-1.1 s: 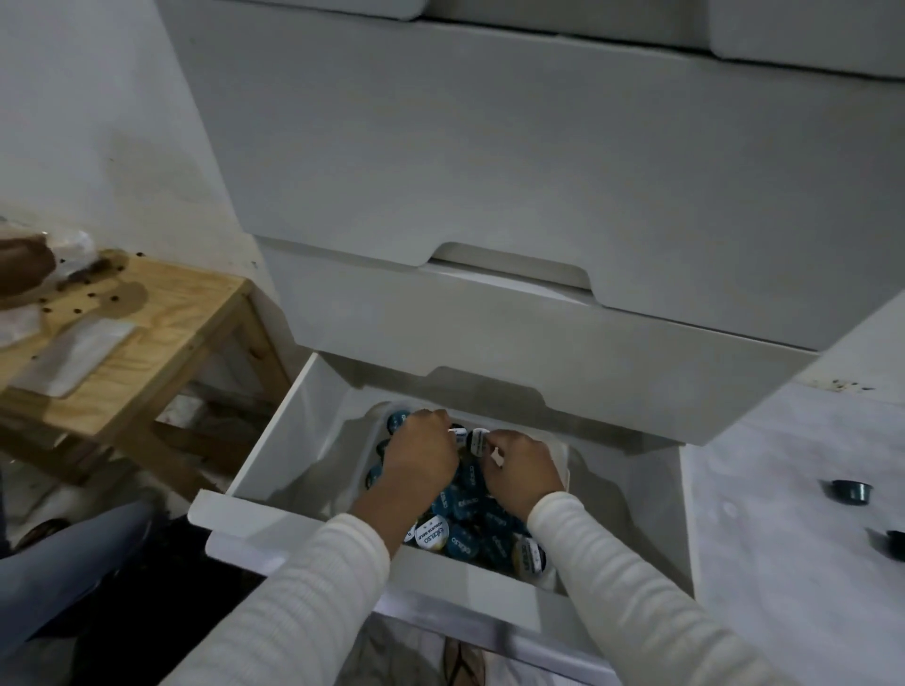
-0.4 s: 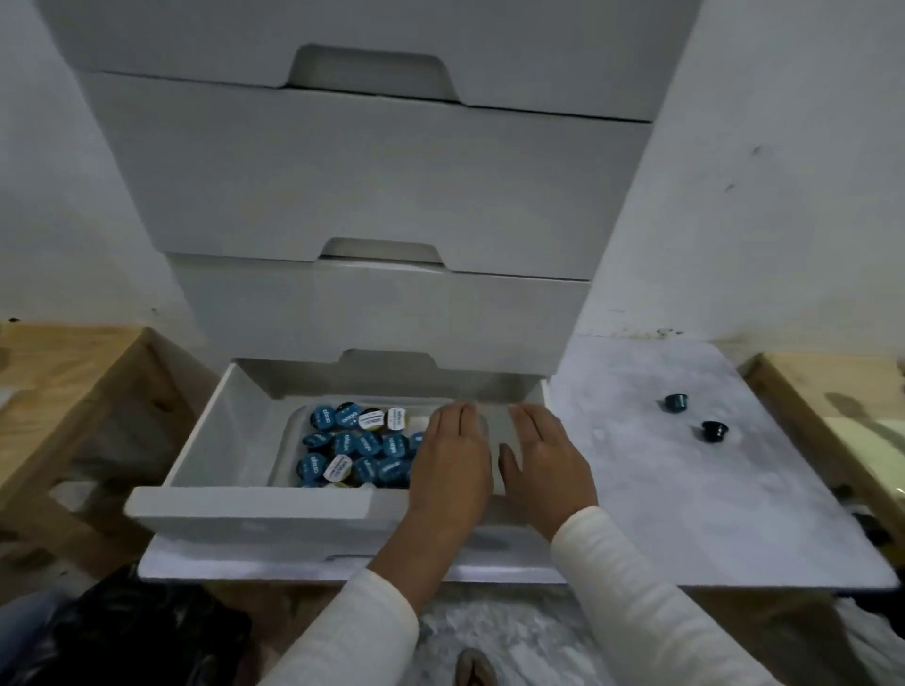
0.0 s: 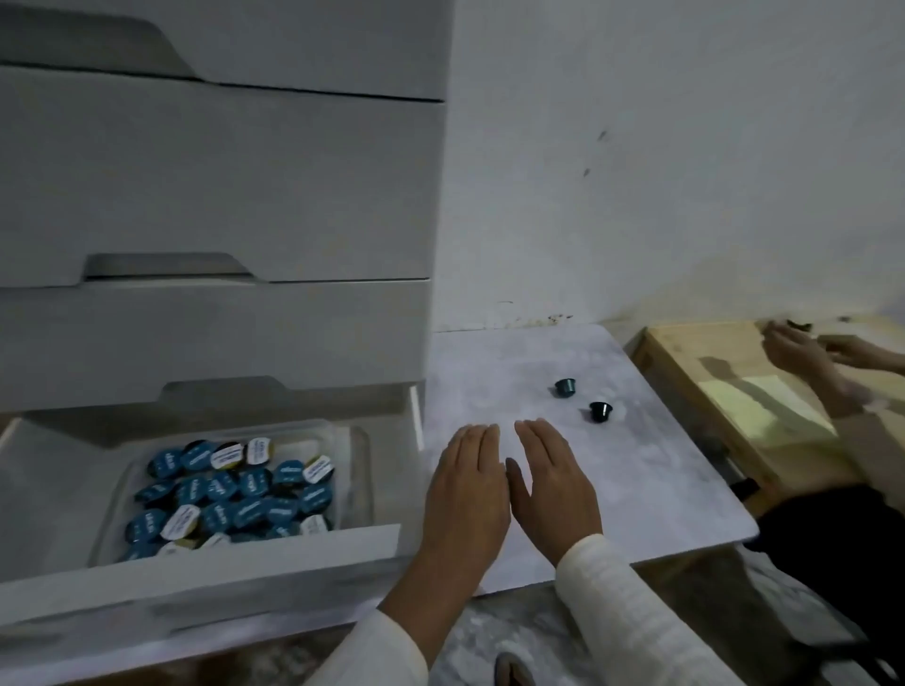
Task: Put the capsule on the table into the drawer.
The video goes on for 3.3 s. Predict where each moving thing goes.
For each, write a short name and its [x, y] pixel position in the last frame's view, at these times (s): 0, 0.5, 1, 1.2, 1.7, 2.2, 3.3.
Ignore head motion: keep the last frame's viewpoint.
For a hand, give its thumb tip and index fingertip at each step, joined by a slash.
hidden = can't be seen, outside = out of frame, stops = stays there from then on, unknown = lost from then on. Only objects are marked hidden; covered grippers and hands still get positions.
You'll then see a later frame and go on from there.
coffee capsule with white lid: [566, 388] [566, 388] [566, 388] [566, 388] [571, 386] [573, 387] [575, 408]
coffee capsule with blue lid: [600, 412] [600, 412] [600, 412] [600, 412] [592, 394] [595, 409] [593, 417]
left hand: [506, 495]/[496, 452] [560, 495]/[545, 444] [571, 409]/[550, 382] [575, 384]/[559, 359] [568, 376]/[567, 368] [574, 386]/[569, 378] [573, 403]/[567, 400]
right hand: [505, 472]/[516, 435] [606, 436]/[605, 408] [615, 415]/[612, 393] [606, 405]/[602, 392] [592, 386]/[598, 386] [605, 408]/[601, 402] [608, 413]/[604, 408]

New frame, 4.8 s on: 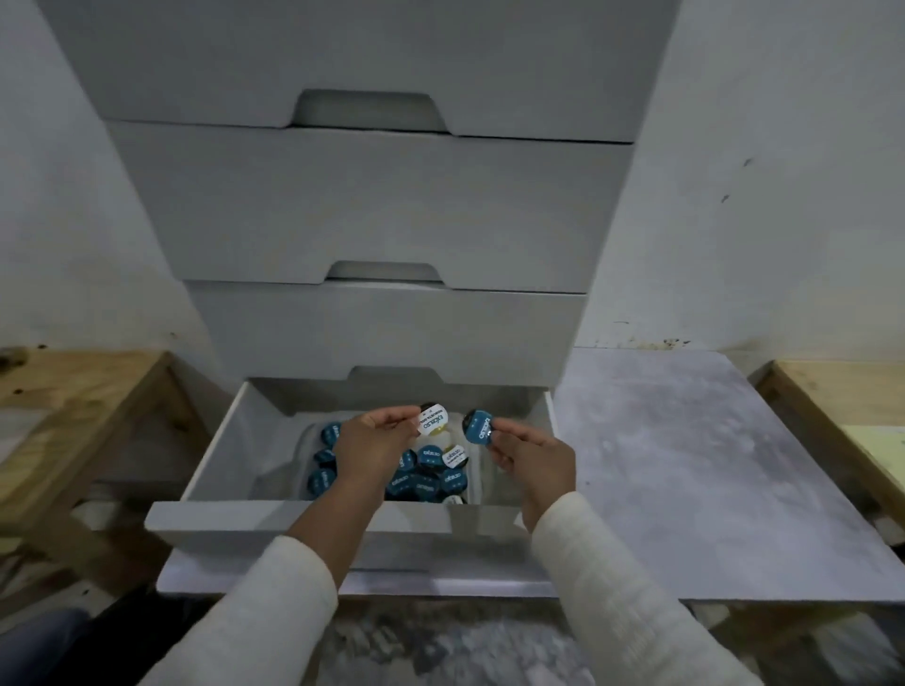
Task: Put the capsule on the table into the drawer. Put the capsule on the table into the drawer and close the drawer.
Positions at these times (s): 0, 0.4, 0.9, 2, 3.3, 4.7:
coffee capsule with white lid: [433, 419] [420, 425] [428, 429] [422, 432] [397, 457] hidden
coffee capsule with blue lid: [478, 426] [452, 430] [452, 430] [444, 434] [420, 461] hidden
white plastic drawer: [371, 530] [371, 530] [371, 530] [371, 530] [380, 535] [397, 408]
left hand: [416, 424]/[417, 413] [407, 426]/[408, 417] [415, 431]/[420, 422] [401, 414]/[408, 420] [314, 554]/[213, 535] [344, 412]/[274, 397]
right hand: [494, 435]/[491, 421] [480, 433]/[478, 416] [461, 439]/[460, 421] [451, 421]/[448, 423] [421, 568]/[496, 548] [443, 426]/[493, 399]

